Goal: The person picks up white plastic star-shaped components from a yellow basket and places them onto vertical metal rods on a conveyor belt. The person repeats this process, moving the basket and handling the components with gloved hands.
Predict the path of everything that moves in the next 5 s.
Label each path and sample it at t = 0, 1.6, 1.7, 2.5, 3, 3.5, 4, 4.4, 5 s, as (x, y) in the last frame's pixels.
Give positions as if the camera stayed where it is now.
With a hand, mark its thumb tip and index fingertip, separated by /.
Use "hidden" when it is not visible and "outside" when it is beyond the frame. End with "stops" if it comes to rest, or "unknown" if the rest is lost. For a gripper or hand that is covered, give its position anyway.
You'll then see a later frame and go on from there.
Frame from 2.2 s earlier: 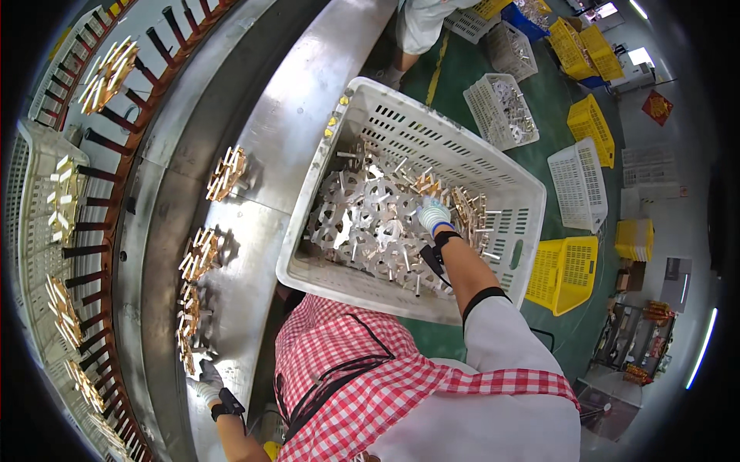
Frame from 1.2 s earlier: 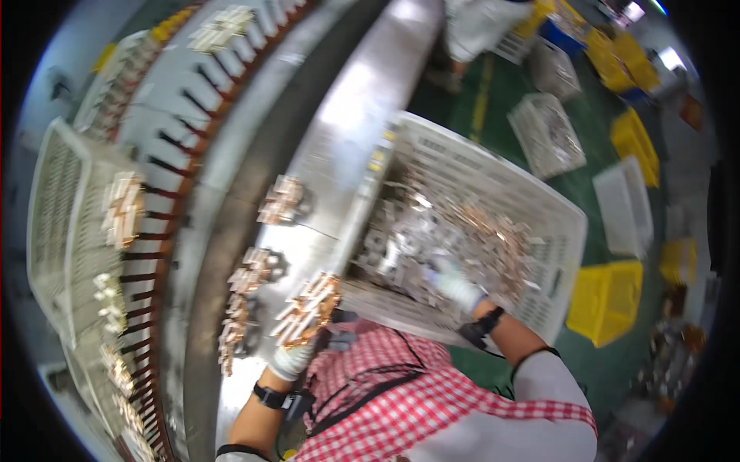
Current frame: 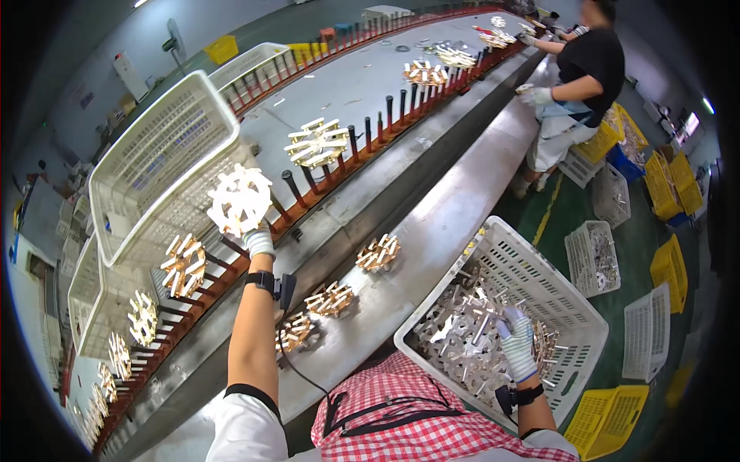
copper star-shaped component with white strips: (239, 200) (180, 297) (180, 297) (180, 297) (180, 297) hidden hidden hidden hidden
copper star-shaped component with white strips: hidden (377, 320) (377, 320) (216, 248) (270, 257) (277, 277) stops
copper star-shaped component with white strips: hidden hidden hidden hidden hidden hidden (491, 290) (478, 313) (391, 328)
left hand: (263, 209)/(252, 198) (378, 344)/(371, 311) (377, 343)/(371, 311) (244, 264)/(235, 255) (212, 266)/(196, 263) (216, 313)/(202, 304) (428, 346)/(431, 339) (461, 355)/(467, 326) (372, 357)/(370, 342)
right hand: (504, 330)/(507, 319) (409, 312)/(403, 289) (409, 313)/(403, 290) (425, 298)/(427, 277) (495, 300)/(493, 300) (457, 298)/(468, 281) (494, 292)/(496, 290) (461, 341)/(458, 319) (445, 324)/(446, 319)

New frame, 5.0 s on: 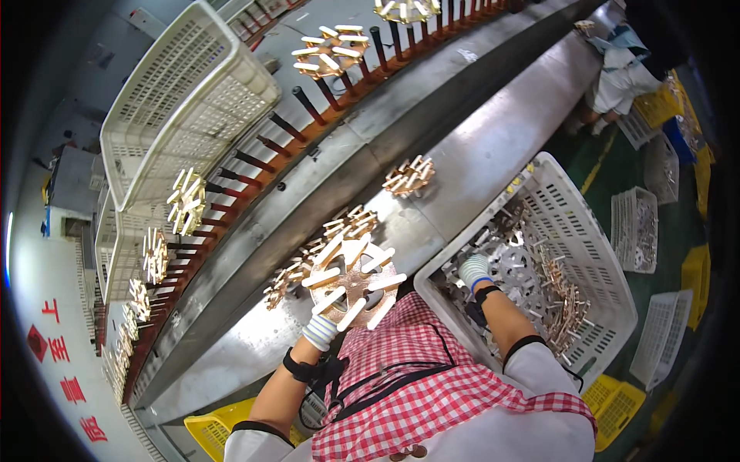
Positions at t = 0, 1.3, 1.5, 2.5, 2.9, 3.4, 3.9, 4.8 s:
copper star-shaped component with white strips: (354, 283) (142, 241) (142, 241) (142, 241) hidden hidden hidden hidden
copper star-shaped component with white strips: hidden (469, 229) (417, 244) (271, 78) (145, 273) stops
copper star-shaped component with white strips: hidden hidden hidden hidden (509, 254) (522, 237) (465, 251) (394, 257)
left hand: (355, 303)/(357, 285) (240, 224)/(230, 220) (378, 296)/(383, 261) (305, 84)/(302, 81) (294, 141)/(285, 134) (458, 286)/(462, 272) (420, 242)/(451, 254) (376, 265)/(395, 262)
right hand: (462, 268)/(464, 261) (474, 279)/(468, 251) (403, 279)/(408, 244) (522, 299)/(515, 294) (510, 256)/(516, 254) (525, 271)/(518, 256) (484, 258)/(476, 247) (510, 217)/(515, 216)

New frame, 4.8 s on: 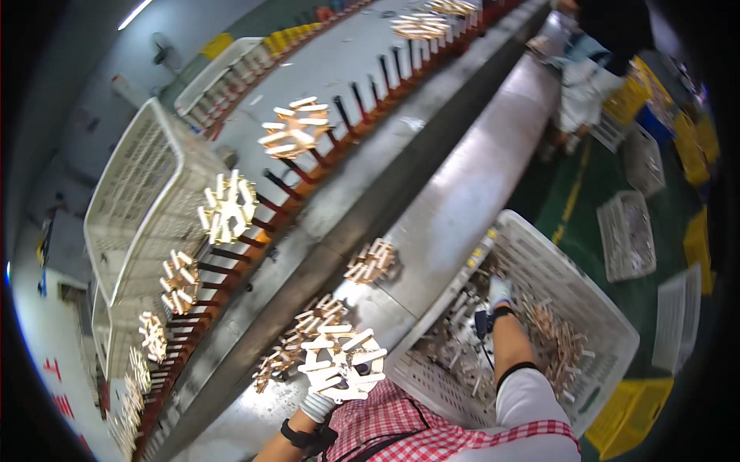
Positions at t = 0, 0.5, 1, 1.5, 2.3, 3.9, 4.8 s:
copper star-shaped component with white strips: (342, 363) (338, 333) (163, 278) (113, 282) outside stops
copper star-shaped component with white strips: hidden hidden (496, 370) (488, 411) (461, 385) (380, 384) (378, 421)
copper star-shaped component with white strips: hidden hidden hidden hidden hidden (564, 350) (577, 328)
left hand: (340, 362)/(362, 355) (352, 364)/(351, 340) (342, 182)/(338, 172) (303, 167)/(295, 158) (275, 239)/(264, 226) (385, 400)/(380, 384) (376, 433)/(377, 429)
right hand: (494, 274)/(500, 271) (520, 285)/(519, 279) (523, 362)/(527, 351) (512, 405)/(515, 395) (448, 381)/(462, 359) (565, 360)/(567, 357) (573, 343)/(579, 341)

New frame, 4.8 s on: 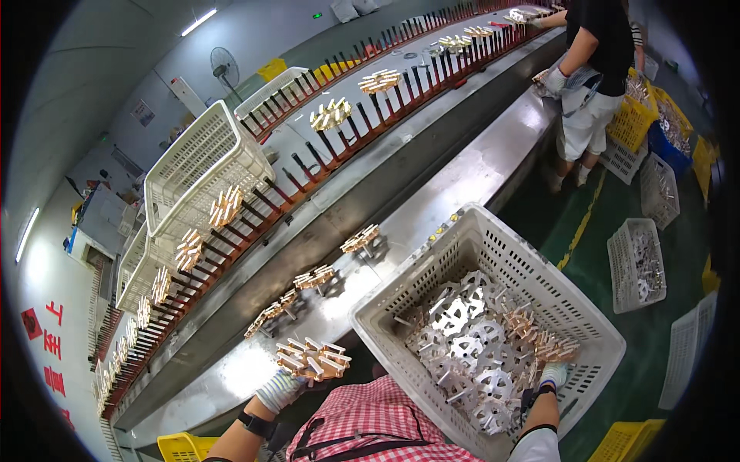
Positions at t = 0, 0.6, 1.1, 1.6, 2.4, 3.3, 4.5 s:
copper star-shaped component with white strips: (312, 358) (305, 366) (306, 363) (204, 277) (195, 254) (143, 274) hidden
copper star-shaped component with white strips: (556, 349) (555, 355) (554, 360) (542, 378) (235, 265) (235, 192) (209, 185)
left hand: (311, 381)/(313, 377) (303, 382)/(306, 369) (307, 378)/(314, 367) (234, 283)/(234, 278) (227, 271)/(223, 265) (284, 222)/(280, 207) (314, 311)/(327, 310)
right hand: (551, 364)/(558, 363) (555, 368)/(560, 367) (563, 374)/(569, 369) (557, 379)/(568, 369) (356, 305)/(360, 304) (327, 275)/(327, 276) (308, 309)/(321, 306)

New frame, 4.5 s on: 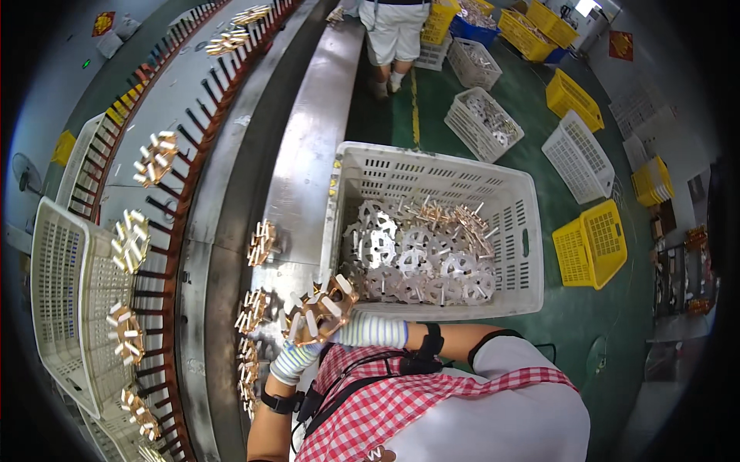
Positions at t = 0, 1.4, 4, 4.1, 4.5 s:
copper star-shaped component with white strips: (318, 310) (277, 347) (153, 430) stops
gold star-shaped component with white strips: hidden hidden (272, 371) (261, 367) (237, 391)
copper star-shaped component with white strips: hidden (399, 225) (339, 299) (353, 296) (328, 408)
left hand: (316, 338)/(327, 327) (304, 343)/(296, 331) (310, 365)/(294, 337) (305, 360)/(283, 330) (275, 367)/(260, 334)
right hand: (320, 343)/(320, 329) (406, 222)/(407, 213) (315, 343)/(308, 329) (344, 307)/(321, 305) (339, 391)/(297, 369)

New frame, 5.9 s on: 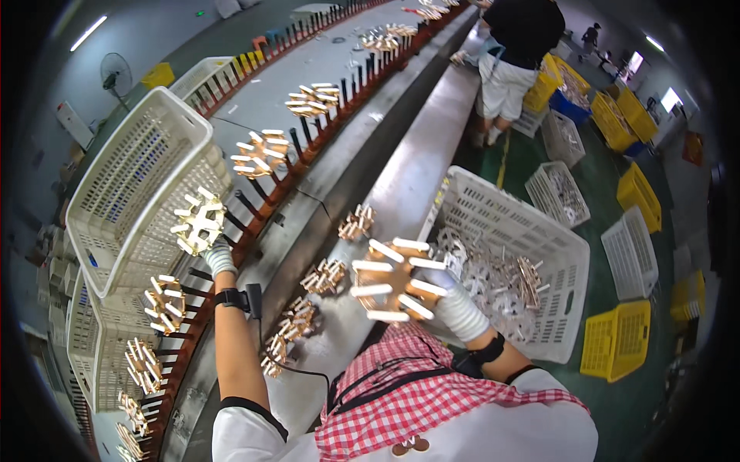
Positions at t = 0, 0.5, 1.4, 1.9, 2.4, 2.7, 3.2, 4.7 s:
gold star-shaped component with white strips: (199, 219) (202, 255) (202, 255) (202, 255) (202, 255) (202, 255) (202, 255) hidden
copper star-shaped component with white strips: (397, 281) (405, 278) (458, 249) (379, 295) (388, 330) (379, 317) (186, 243) (144, 311)
left hand: (222, 230)/(217, 224) (213, 263)/(205, 255) (372, 325)/(365, 300) (368, 347)/(354, 334) (385, 363)/(361, 351) (347, 348)/(346, 332) (213, 258)/(205, 253) (373, 303)/(378, 285)
right hand: (423, 281)/(410, 275) (414, 291)/(397, 286) (425, 282)/(403, 282) (442, 270)/(442, 270) (415, 290)/(414, 288) (425, 293)/(426, 292) (428, 288)/(427, 282) (411, 272)/(394, 272)

